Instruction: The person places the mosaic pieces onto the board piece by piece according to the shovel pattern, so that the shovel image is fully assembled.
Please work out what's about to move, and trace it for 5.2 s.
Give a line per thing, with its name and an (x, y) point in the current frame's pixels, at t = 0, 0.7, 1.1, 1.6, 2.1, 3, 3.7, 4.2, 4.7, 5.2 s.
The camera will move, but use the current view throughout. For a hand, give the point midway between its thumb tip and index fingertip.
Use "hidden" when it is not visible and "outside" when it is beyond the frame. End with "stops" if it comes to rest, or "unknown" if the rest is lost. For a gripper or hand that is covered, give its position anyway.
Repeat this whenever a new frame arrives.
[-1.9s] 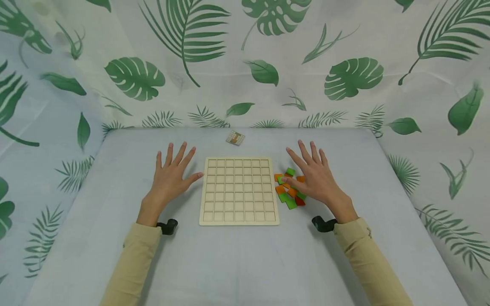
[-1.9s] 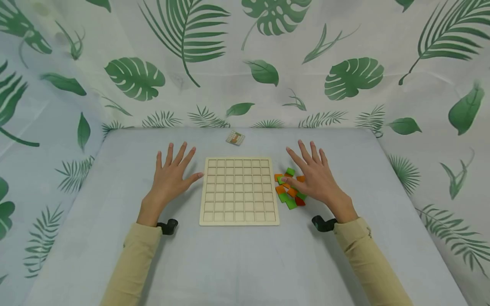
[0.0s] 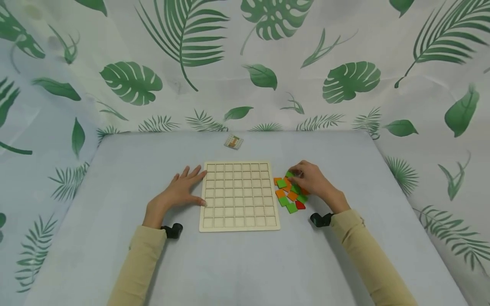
green square mosaic tile: (289, 175) (288, 176) (280, 171) (270, 169) (259, 167) (247, 166) stops
right hand: (297, 175) (295, 176) (286, 172) (276, 169) (266, 167) (254, 167) (253, 168) (256, 166) (263, 167) (280, 175)

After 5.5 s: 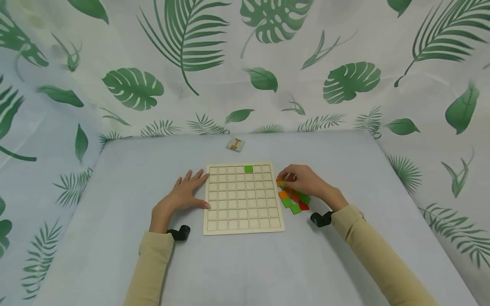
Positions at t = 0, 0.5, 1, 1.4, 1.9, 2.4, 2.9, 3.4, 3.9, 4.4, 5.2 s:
green square mosaic tile: (285, 185) (285, 184) (285, 182) (281, 178) (270, 172) (265, 170) (257, 169) (251, 167) (245, 168) (240, 169) (240, 170)
right hand: (288, 182) (292, 185) (292, 184) (288, 178) (278, 173) (272, 171) (265, 169) (258, 168) (252, 169) (247, 169) (246, 170)

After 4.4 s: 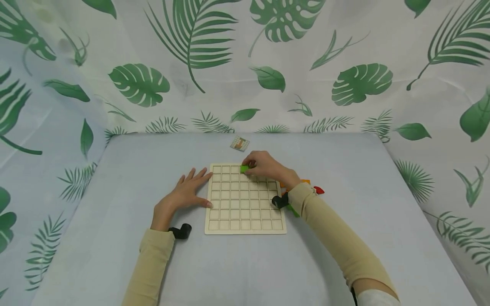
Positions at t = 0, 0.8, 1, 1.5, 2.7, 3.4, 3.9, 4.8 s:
right hand: (252, 170) (250, 170) (250, 171) (252, 168) (268, 170) (284, 174) (294, 175) (306, 190)

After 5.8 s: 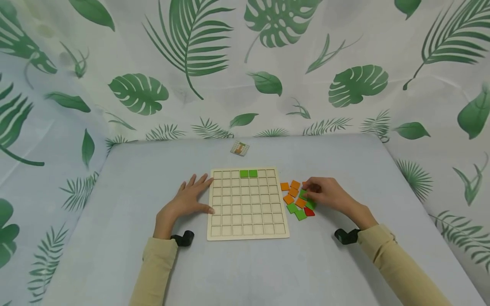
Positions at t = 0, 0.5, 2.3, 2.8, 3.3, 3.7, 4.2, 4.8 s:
green square mosaic tile: (303, 194) (303, 192) (279, 180) (273, 179) (267, 177) (260, 175) (255, 173) (245, 171)
right hand: (311, 193) (311, 189) (289, 179) (283, 178) (277, 176) (270, 175) (264, 172) (254, 170)

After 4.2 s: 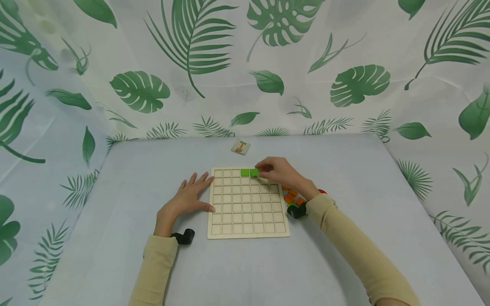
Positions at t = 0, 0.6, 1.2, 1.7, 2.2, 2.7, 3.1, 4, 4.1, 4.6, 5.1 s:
green square mosaic tile: (256, 172) (245, 170) (238, 170) stops
right hand: (265, 171) (255, 169) (247, 170) (245, 171) (246, 173) (247, 173) (252, 170) (269, 174) (271, 175) (283, 178) (294, 184)

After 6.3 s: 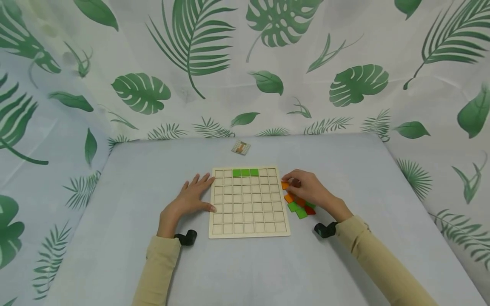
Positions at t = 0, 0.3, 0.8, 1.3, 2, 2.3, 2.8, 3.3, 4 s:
orange square mosaic tile: (286, 184) (286, 185) (286, 184) (285, 180) (270, 177) (264, 177) (257, 177) (249, 177) (246, 178)
right hand: (293, 184) (292, 184) (292, 184) (292, 177) (279, 175) (273, 175) (265, 176) (257, 176) (254, 178)

